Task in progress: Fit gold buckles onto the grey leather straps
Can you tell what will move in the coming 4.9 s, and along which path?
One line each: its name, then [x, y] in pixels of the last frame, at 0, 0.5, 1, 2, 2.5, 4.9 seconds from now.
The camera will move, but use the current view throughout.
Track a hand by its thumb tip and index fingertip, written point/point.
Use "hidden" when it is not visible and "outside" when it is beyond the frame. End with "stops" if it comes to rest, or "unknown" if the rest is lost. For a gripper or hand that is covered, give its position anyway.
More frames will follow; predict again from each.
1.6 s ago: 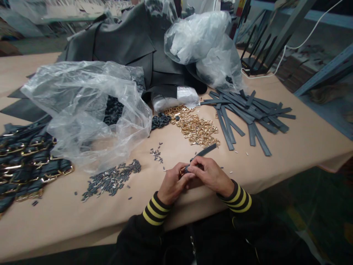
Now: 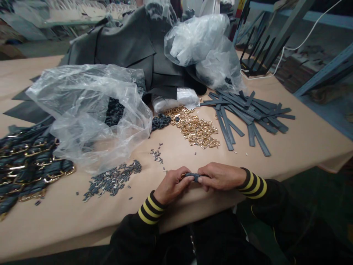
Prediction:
grey leather strap with gold buckle: [197, 177] [193, 181] [186, 179] [185, 176] [187, 182] hidden
left hand: [192, 178]/[191, 182] [188, 182]/[187, 183] [182, 178]/[181, 181] [180, 177]/[180, 177] [182, 181]/[185, 186] [121, 160]/[120, 152]
right hand: [199, 181]/[204, 188] [194, 183]/[198, 190] [186, 181]/[191, 188] [188, 180]/[194, 184] [190, 184]/[198, 191] [219, 138]/[223, 137]

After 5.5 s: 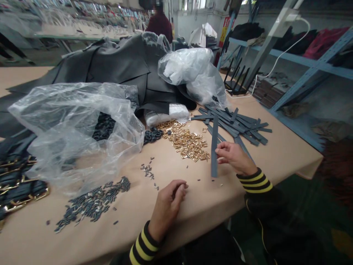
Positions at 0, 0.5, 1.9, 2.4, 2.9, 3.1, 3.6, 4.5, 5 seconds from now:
grey leather strap: [215, 147] [205, 164] [193, 191] [197, 194] [200, 189] [202, 193] [203, 192] [203, 193] [203, 195]
bunch of dark leather loops: [153, 135] [153, 135] [153, 135] [153, 135] [153, 135] [158, 139] [167, 155] stops
left hand: [183, 187]/[187, 186] [189, 180]/[189, 182] [181, 179]/[183, 178] [169, 170]/[173, 169] [142, 135]/[141, 132] [158, 142]/[159, 138] [150, 168]/[151, 169] [168, 174]/[168, 175] [162, 170]/[161, 173]
right hand: [214, 151]/[215, 152] [202, 169]/[204, 171] [185, 185]/[186, 186] [187, 184]/[189, 186] [190, 182]/[191, 184] [190, 182]/[191, 183] [190, 179]/[191, 181] [187, 180]/[189, 183] [186, 181]/[189, 185]

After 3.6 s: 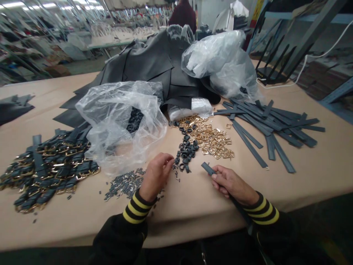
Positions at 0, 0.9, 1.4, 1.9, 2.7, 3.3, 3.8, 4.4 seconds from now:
grey leather strap: [227, 191] [226, 192] [225, 194] [212, 184] [210, 188] [208, 184] [211, 185] [234, 180]
small dark leather loop: hidden hidden hidden [192, 170] [204, 185] [204, 183] hidden hidden
left hand: [172, 159]/[173, 160] [189, 168]/[188, 168] [184, 163]/[183, 165] [196, 171]/[191, 171] [202, 182]/[198, 178] [206, 186]/[203, 184] [206, 182]/[204, 182] [205, 159]/[208, 158]
right hand: [211, 176]/[212, 177] [209, 176]/[210, 179] [207, 177]/[210, 181] [202, 178]/[203, 185] [209, 188]/[212, 196] [208, 185]/[211, 194] [203, 186]/[203, 180] [222, 168]/[221, 173]

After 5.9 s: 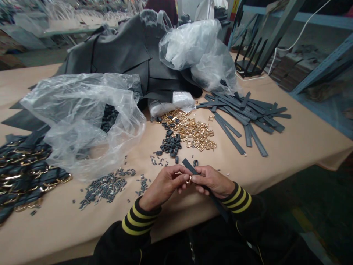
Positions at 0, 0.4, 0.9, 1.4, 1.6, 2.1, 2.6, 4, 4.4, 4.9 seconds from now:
grey leather strap: [207, 189] [207, 190] [206, 181] [200, 171] [197, 177] [196, 181] [191, 179] [196, 176] [193, 176] [194, 180]
gold buckle: [189, 180] [189, 180] [186, 172] [181, 169] [186, 170] [184, 175] [191, 181] [191, 176] [188, 177] [189, 182]
left hand: [190, 176]/[192, 178] [189, 177]/[191, 181] [186, 173]/[185, 173] [182, 170]/[184, 166] [186, 171]/[188, 167] [185, 173]/[187, 172] [191, 174]/[186, 176] [189, 175]/[186, 175] [186, 175]/[185, 175] [186, 179]/[189, 177]
right hand: [191, 178]/[188, 181] [191, 178]/[190, 182] [191, 171]/[193, 177] [196, 168]/[195, 168] [193, 175]/[192, 179] [197, 181]/[192, 183] [195, 180]/[192, 180] [193, 176]/[193, 174] [191, 179]/[194, 174] [192, 183]/[193, 178]

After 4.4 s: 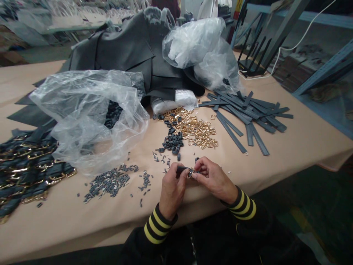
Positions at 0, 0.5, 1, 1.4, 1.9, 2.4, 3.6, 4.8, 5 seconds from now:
grey leather strap: [195, 173] [196, 176] [196, 180] [193, 181] [193, 170] [188, 169] [192, 158] stops
gold buckle: [190, 173] [191, 178] [187, 179] [180, 178] [173, 174] [172, 173] [173, 173] [175, 176] [175, 176]
left hand: [188, 172]/[187, 171] [188, 175]/[191, 174] [189, 182]/[186, 183] [187, 178]/[180, 179] [183, 172]/[183, 178] [182, 170]/[181, 177] [181, 171]/[182, 174] [181, 171]/[184, 177] [179, 170]/[184, 178]
right hand: [193, 175]/[195, 171] [194, 179]/[195, 175] [195, 184]/[195, 183] [193, 183]/[196, 185] [188, 159]/[187, 161] [178, 154]/[180, 154] [187, 168]/[190, 170] [184, 171]/[184, 171] [181, 175]/[181, 176]

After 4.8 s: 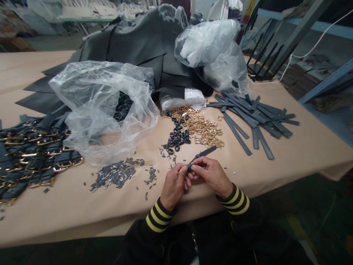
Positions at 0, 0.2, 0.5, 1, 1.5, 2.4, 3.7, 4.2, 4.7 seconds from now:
grey leather strap: [201, 156] [201, 155] [199, 155] [200, 156] [207, 167] [202, 175] outside hidden hidden
grey leather strap: [238, 137] [238, 137] [238, 137] [238, 137] [238, 137] [238, 137] [232, 132] [210, 171] [213, 182]
small dark leather loop: [197, 156] [197, 156] [197, 156] [199, 156] [206, 167] [200, 175] hidden hidden hidden
left hand: [189, 167]/[190, 174] [186, 166]/[190, 175] [192, 171]/[191, 171] [193, 171]/[192, 173] [190, 172]/[189, 176] [196, 176]/[194, 180] outside [139, 150]/[141, 153] [190, 156]/[189, 160]
right hand: [192, 168]/[191, 168] [189, 171]/[188, 172] [191, 169]/[190, 170] [195, 168]/[194, 171] [210, 168]/[212, 168] [202, 177]/[211, 183] [234, 138]/[236, 138] [208, 167]/[202, 169] [206, 167]/[199, 176]

